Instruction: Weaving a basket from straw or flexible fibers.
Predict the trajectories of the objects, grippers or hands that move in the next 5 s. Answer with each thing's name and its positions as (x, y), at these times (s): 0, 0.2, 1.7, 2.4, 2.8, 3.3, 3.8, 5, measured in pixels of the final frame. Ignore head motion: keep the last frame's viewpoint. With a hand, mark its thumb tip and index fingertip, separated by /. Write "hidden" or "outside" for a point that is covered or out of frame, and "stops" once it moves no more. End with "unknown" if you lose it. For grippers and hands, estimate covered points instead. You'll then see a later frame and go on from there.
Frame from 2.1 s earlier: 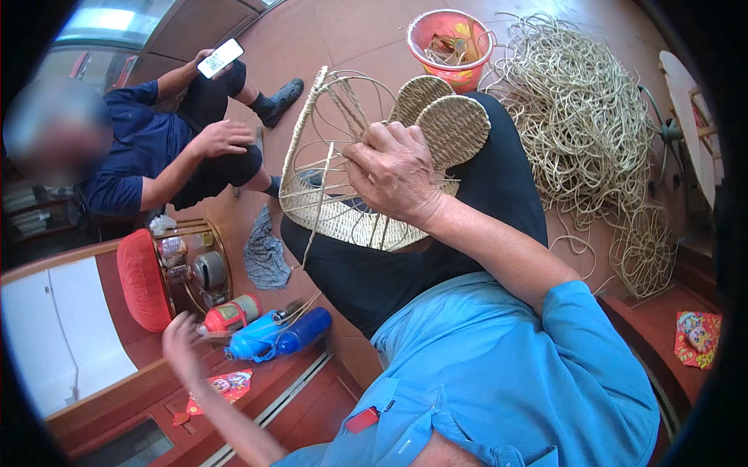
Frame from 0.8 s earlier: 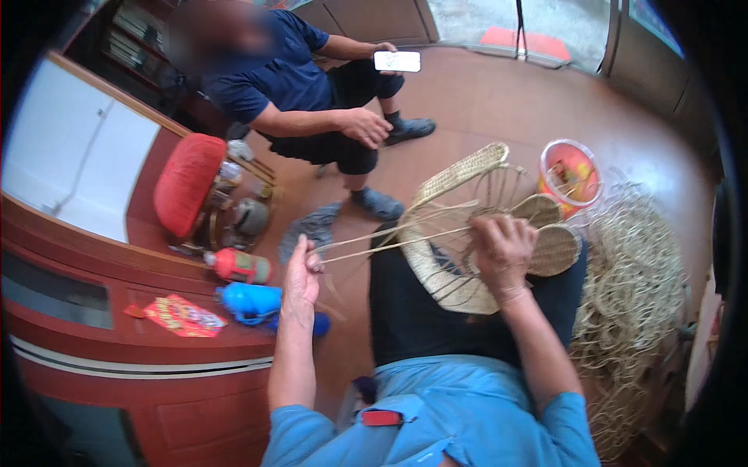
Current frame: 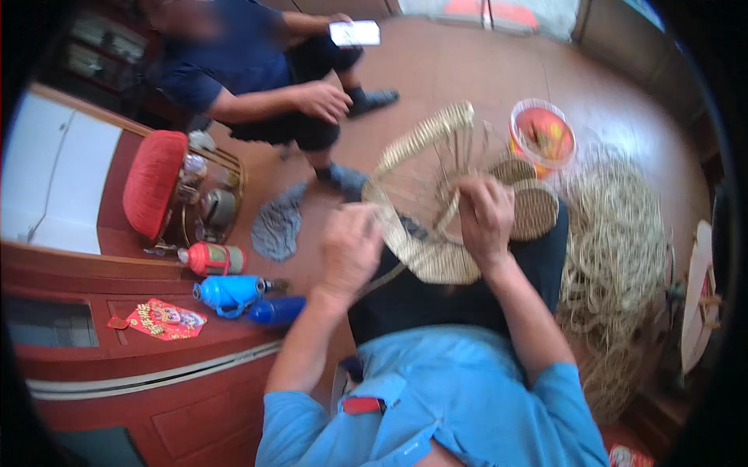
partly woven straw basket on wire frame: (456, 201) (450, 199) (456, 199) (452, 196) (452, 200) (448, 198) (440, 200) (447, 195)
long straw weaving strand: (386, 276) (352, 251) (327, 206) (367, 249) (360, 236) (359, 233) (353, 230) (506, 186)
left hand: (380, 224)/(373, 212) (425, 215)/(415, 214) (264, 235)/(264, 241) (458, 206)/(457, 185) (461, 182)/(458, 175) (462, 191)/(461, 184) (456, 194)/(457, 185) (492, 197)/(487, 191)
right hand: (460, 192)/(458, 186) (464, 198)/(462, 192) (460, 192)/(461, 185) (468, 172)/(472, 164) (470, 165)/(473, 157) (473, 171)/(466, 140) (474, 190)/(476, 178) (501, 182)/(507, 150)

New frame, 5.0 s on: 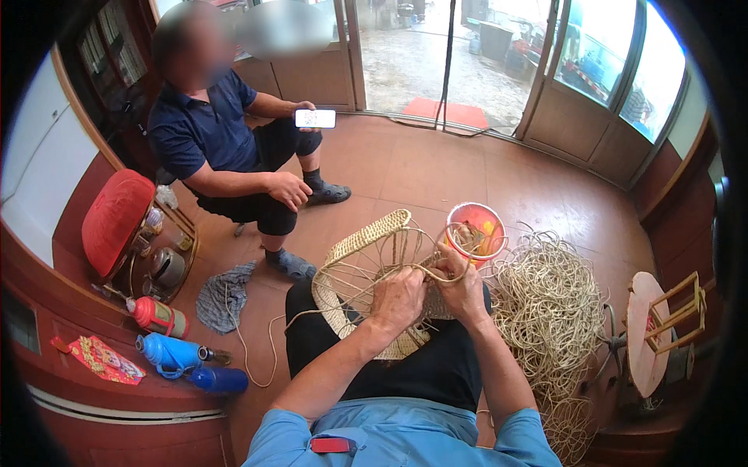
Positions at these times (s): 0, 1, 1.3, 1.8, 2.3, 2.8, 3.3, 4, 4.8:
long straw weaving strand: (435, 276) (547, 331) (464, 305) (417, 270) (519, 328) (497, 310) (456, 276) (450, 264) (543, 307)
left hand: (423, 285)/(418, 280) (429, 294)/(430, 287) (429, 286)/(435, 277) (427, 293)/(431, 283) (426, 288)/(430, 279) (429, 276)/(425, 273) (429, 280)/(425, 272) (431, 285)/(427, 280) (437, 284)/(434, 278)
right hand: (430, 272)/(437, 245) (628, 371)/(627, 369) (585, 332)/(590, 326) (455, 272)/(452, 267) (608, 417)/(604, 406) (584, 370)/(587, 362) (468, 308)/(466, 281) (439, 276)/(449, 251) (648, 381)/(642, 379)

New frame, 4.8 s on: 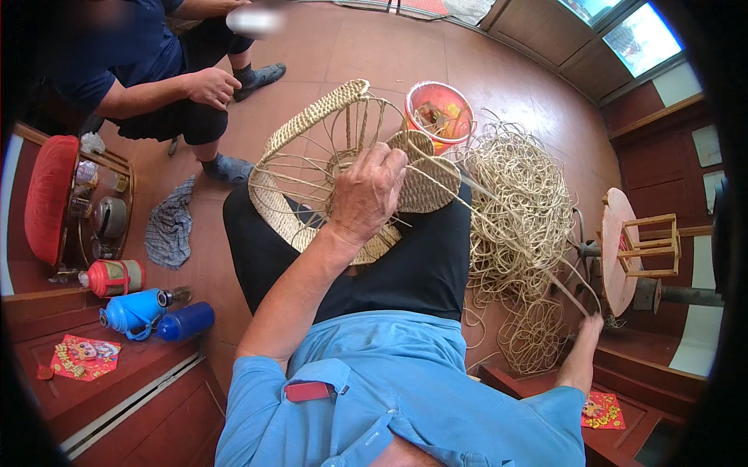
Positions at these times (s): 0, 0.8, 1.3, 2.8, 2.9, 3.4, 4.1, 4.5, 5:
long straw weaving strand: (485, 201) (389, 167) (421, 216) (430, 194) (429, 188) (350, 145) (424, 192) (299, 162) (179, 208)
left hand: (403, 171)/(401, 164) (377, 162)/(376, 156) (385, 165)/(385, 161) (367, 160)/(378, 137) (354, 163)/(366, 133) (289, 140)/(298, 122) (324, 144)/(313, 143) (273, 164)/(266, 155) (99, 223)/(110, 227)
right hand: (594, 293)/(588, 289) (396, 167)/(400, 167) (540, 274)/(539, 278) (365, 192)/(369, 177) (364, 186)/(369, 168) (355, 197)/(351, 164) (336, 192)/(338, 164) (330, 182)/(326, 161) (324, 181)/(318, 172)

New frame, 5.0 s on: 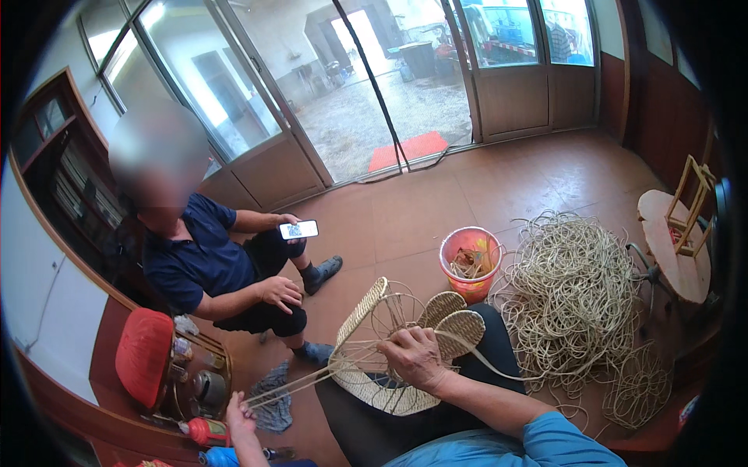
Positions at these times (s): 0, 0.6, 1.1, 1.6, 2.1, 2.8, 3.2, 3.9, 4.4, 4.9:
long straw weaving strand: (298, 383) (374, 342) (462, 338) (355, 343) (301, 419) (337, 363) (296, 393) (350, 391) (333, 352) (364, 342)
left hand: (230, 389)/(240, 393) (367, 354)/(361, 342) (380, 347)/(377, 344) (323, 353)/(322, 349) (227, 415)/(225, 413) (304, 378)/(303, 380) (219, 425)/(218, 431) (278, 421)/(287, 430) (378, 332)/(371, 330) (348, 359)/(344, 358)
right hand: (390, 352)/(382, 347) (389, 350)/(384, 344) (393, 349)/(386, 342) (391, 349)/(386, 344) (386, 350)/(383, 347) (396, 342)/(394, 336) (391, 340)/(390, 334) (391, 336)/(392, 332) (392, 346)/(391, 337) (385, 347)/(384, 340)

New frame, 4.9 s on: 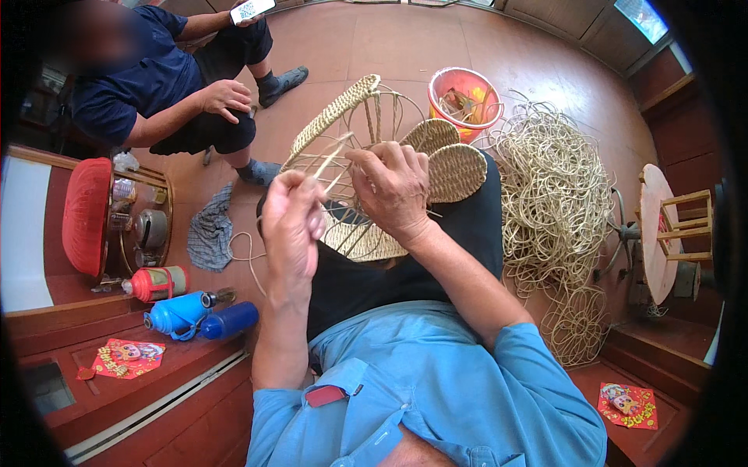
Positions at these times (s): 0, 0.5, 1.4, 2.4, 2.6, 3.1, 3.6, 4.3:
long straw weaving strand: (332, 158) (244, 252) (256, 208) (306, 222) (305, 222) (292, 242) (468, 137) (420, 60)
left hand: (306, 179)/(301, 177) (158, 325)/(165, 323) (213, 269)/(209, 258) (372, 178)/(365, 143) (375, 174)/(372, 148) (379, 170)/(374, 152) (408, 156)/(404, 151) (412, 160)/(411, 151)
right hand: (357, 169)/(358, 159) (361, 164)/(365, 159) (375, 159)/(376, 152) (380, 139)/(379, 129) (379, 141)/(377, 128) (390, 153)/(394, 129) (532, 128)/(533, 118) (426, 145)/(429, 113)

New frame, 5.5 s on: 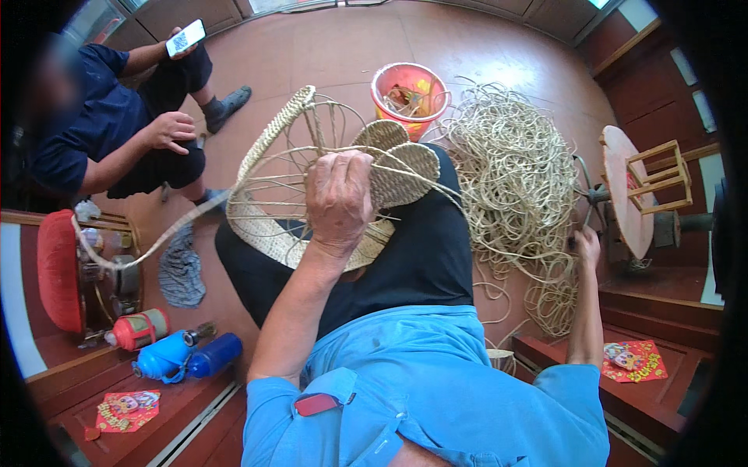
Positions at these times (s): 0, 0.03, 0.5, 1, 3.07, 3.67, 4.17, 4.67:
long straw weaving strand: (432, 183) (424, 183) (351, 149) (487, 164) (460, 217) (370, 143) (424, 174) (407, 160)
left hand: (362, 166)/(366, 159) (358, 167)/(363, 160) (355, 168)/(359, 158) (371, 148)/(364, 146) (369, 149)/(360, 149) (353, 157)/(345, 156) (341, 156)/(339, 154) (339, 152)/(331, 153)
right hand: (577, 231)/(582, 225) (566, 217)/(570, 209) (377, 153)/(382, 148) (625, 216)/(619, 219) (609, 245)/(611, 238) (392, 143)/(395, 142) (470, 154)/(466, 136) (390, 433)/(366, 431)

